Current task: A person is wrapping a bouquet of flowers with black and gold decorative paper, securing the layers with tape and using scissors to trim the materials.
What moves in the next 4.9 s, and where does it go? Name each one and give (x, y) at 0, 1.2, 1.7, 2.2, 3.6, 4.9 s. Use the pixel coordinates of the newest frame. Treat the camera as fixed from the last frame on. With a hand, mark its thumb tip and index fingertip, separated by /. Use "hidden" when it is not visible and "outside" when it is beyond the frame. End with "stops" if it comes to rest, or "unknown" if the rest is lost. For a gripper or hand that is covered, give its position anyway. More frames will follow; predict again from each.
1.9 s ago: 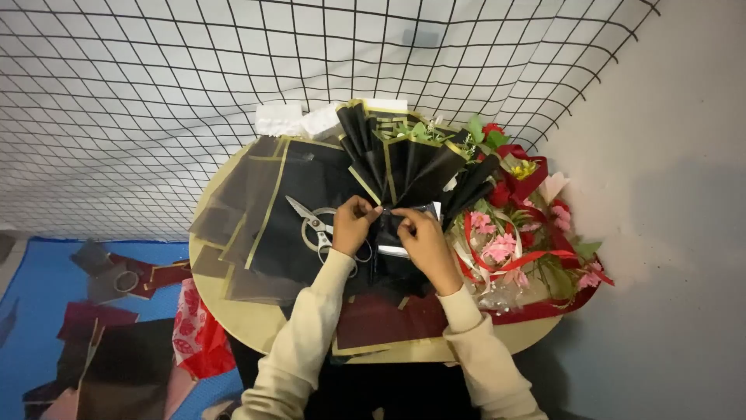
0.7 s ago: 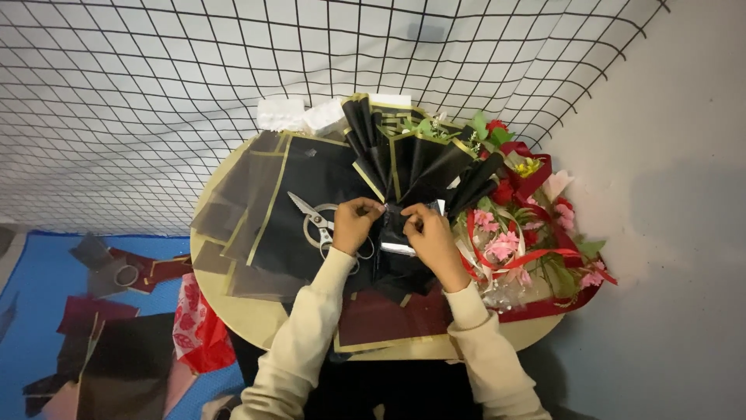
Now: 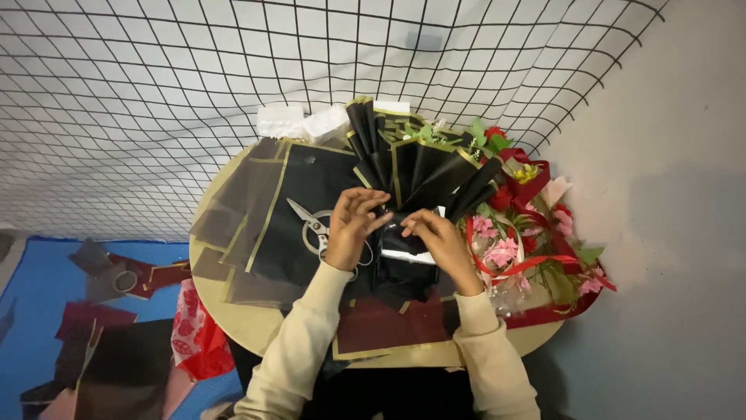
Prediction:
left hand: (373, 213)/(370, 193) (378, 220)/(372, 216) (374, 219)/(358, 210) (383, 218)/(371, 216) (376, 232)/(377, 228) (379, 225)/(364, 212)
right hand: (411, 223)/(400, 224) (396, 234)/(395, 227) (396, 239)/(395, 236) stops

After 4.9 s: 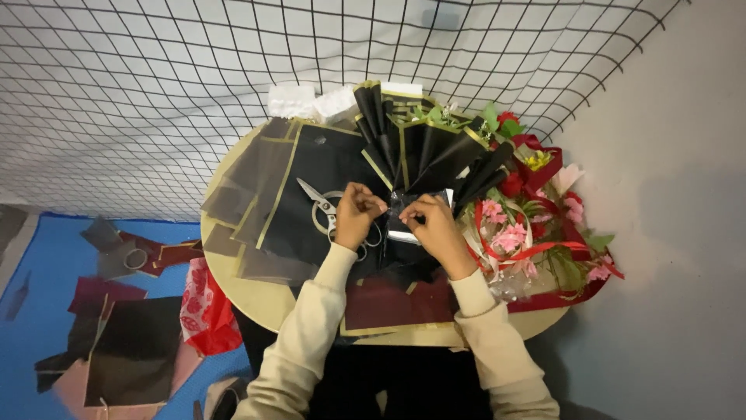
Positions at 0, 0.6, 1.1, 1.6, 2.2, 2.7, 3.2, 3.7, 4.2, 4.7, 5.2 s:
left hand: (388, 207)/(373, 194) (386, 207)/(376, 195) (388, 209)/(374, 199) (393, 209)/(385, 210) (397, 208)/(388, 210) (398, 209)/(386, 207) (400, 214)/(386, 207) (401, 216)/(397, 195) (399, 216)/(396, 197) (423, 195)/(423, 192) (423, 207)/(427, 195)
right hand: (405, 220)/(403, 220) (402, 229)/(395, 214) (410, 226)/(401, 218) (414, 225)/(406, 221) (416, 223)/(405, 202) (412, 217)/(401, 201) (414, 217)/(402, 196) (419, 219)/(411, 201) (416, 219)/(409, 211) (504, 166)/(498, 162) (485, 180)/(478, 173)

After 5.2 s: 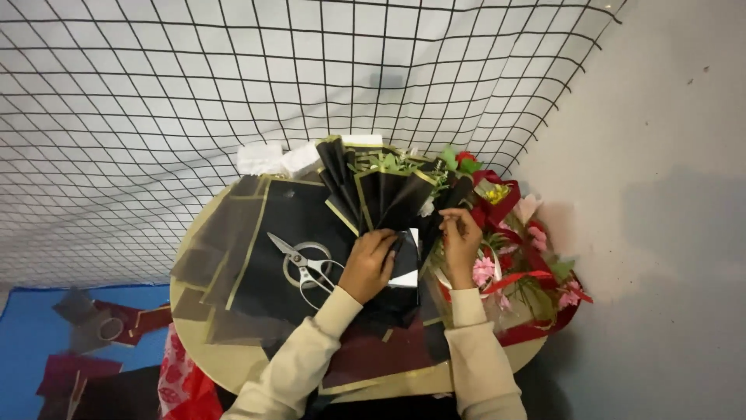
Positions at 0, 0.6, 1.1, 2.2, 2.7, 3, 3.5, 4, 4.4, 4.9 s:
bouquet wrapped in black and gold paper: (389, 213) (388, 213) (387, 215) (372, 227) stops
stack of translucent grey gold-edged sheets: (221, 253) (221, 253) (221, 253) (221, 253) (221, 246) (216, 245) (210, 257) (208, 268) (212, 255) (216, 251)
maroon wrapping sheet with gold edge: (373, 355) (373, 355) (373, 355) (373, 355) (373, 355) (373, 355) (373, 355) (398, 342) (359, 308) (338, 283)
left hand: (393, 251)/(395, 239) (391, 250)/(392, 235) (366, 241)/(377, 228) (314, 220)/(316, 218) (270, 251)/(250, 242) (268, 262)/(254, 263) (289, 270)/(292, 264) (306, 263)/(314, 245) (312, 272)/(317, 260) (320, 256)/(325, 250)
right hand: (449, 219)/(442, 213) (407, 227)/(418, 223) (407, 225)/(415, 224) (426, 229)/(427, 233) (316, 296)/(317, 270) (289, 349)/(300, 278) (316, 289)/(316, 276) (337, 315)/(340, 317) (343, 276)/(341, 279) (346, 313)/(345, 303)

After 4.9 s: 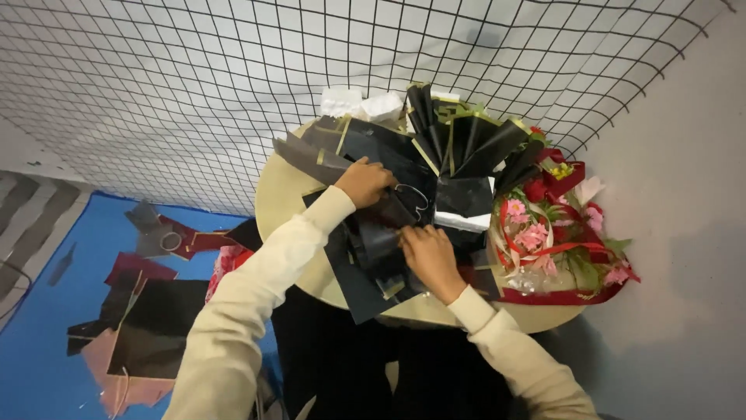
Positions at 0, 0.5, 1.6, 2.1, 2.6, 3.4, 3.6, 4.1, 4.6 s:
black wrapping sheet with gold edge: hidden hidden hidden hidden (415, 261) (425, 220) (424, 200) (591, 204) (467, 163)
stack of translucent grey gold-edged sheets: (317, 157) (344, 161) (334, 141) (330, 145) (339, 150) (337, 144) (336, 143) (313, 159) (299, 168)
maroon wrapping sheet with gold edge: (402, 216) (407, 217) (442, 214) (445, 213) (453, 211) (447, 159) (441, 144) (426, 258) (426, 258)
left hand: (386, 193)/(391, 189) (355, 250)/(373, 221) (405, 188)/(406, 184) (400, 189)/(396, 195) (359, 231)/(388, 196) (350, 233)/(374, 177) (353, 234)/(374, 176) (336, 229)/(345, 208) (446, 146)/(427, 116)
right hand: (404, 245)/(403, 237) (421, 202)/(426, 202) (351, 277)/(356, 242) (371, 253)/(377, 243) (397, 232)/(403, 239) (456, 184)/(453, 181) (476, 181)/(476, 178) (732, 199)/(730, 226) (538, 120)/(534, 117)

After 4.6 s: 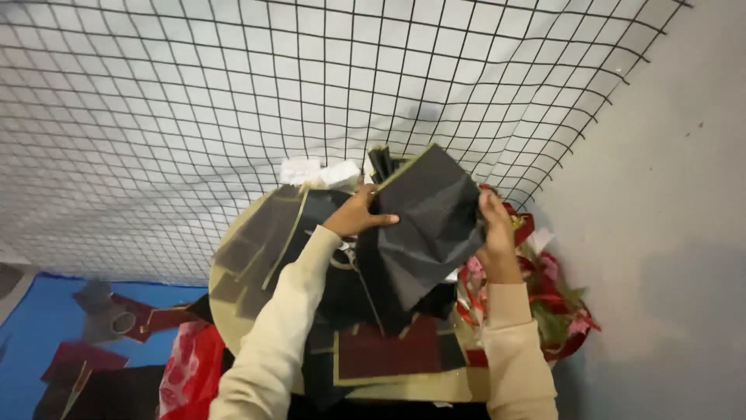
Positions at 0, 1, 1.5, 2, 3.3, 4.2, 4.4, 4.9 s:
black wrapping sheet with gold edge: (422, 233) (403, 182) (413, 245) (397, 243) (412, 264) (410, 261) (433, 254) (409, 230)
left hand: (399, 220)/(382, 190) (374, 182)/(345, 157) (406, 209)/(398, 177) (386, 192)/(388, 184) (421, 224)/(422, 218) (408, 205)/(405, 206) (375, 176)/(376, 179) (382, 171)/(374, 172)
right hand: (481, 193)/(479, 189) (453, 196)/(454, 188) (443, 232)/(441, 228) (437, 213)/(435, 217) (432, 213)/(427, 214) (473, 194)/(472, 206) (459, 217)/(460, 227) (434, 236)/(432, 238)

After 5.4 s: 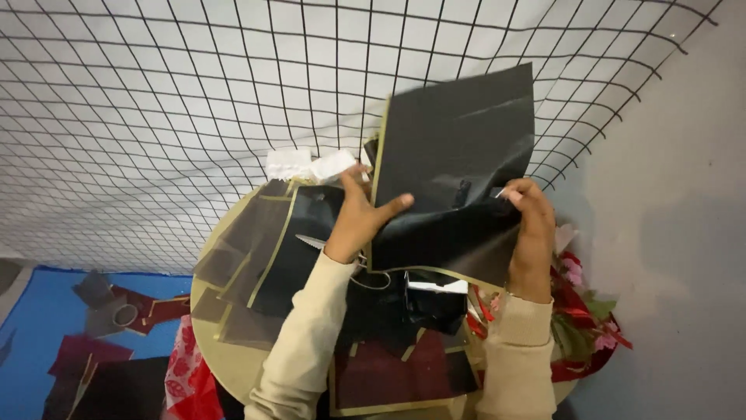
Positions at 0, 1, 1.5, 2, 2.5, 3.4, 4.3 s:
black wrapping sheet with gold edge: (452, 181) (432, 198) (413, 190) (414, 198) (409, 197) (402, 201) (410, 203)
left hand: (424, 198)/(373, 166) (404, 201)/(396, 167) (426, 211)/(415, 172) (426, 223)/(417, 182) (426, 226)/(413, 185) (428, 225)/(418, 192) (430, 221)/(408, 178)
right hand: (516, 192)/(508, 197) (511, 191)/(550, 189) (447, 218)/(459, 205) (455, 210)/(455, 207) (455, 206)/(450, 207) stops

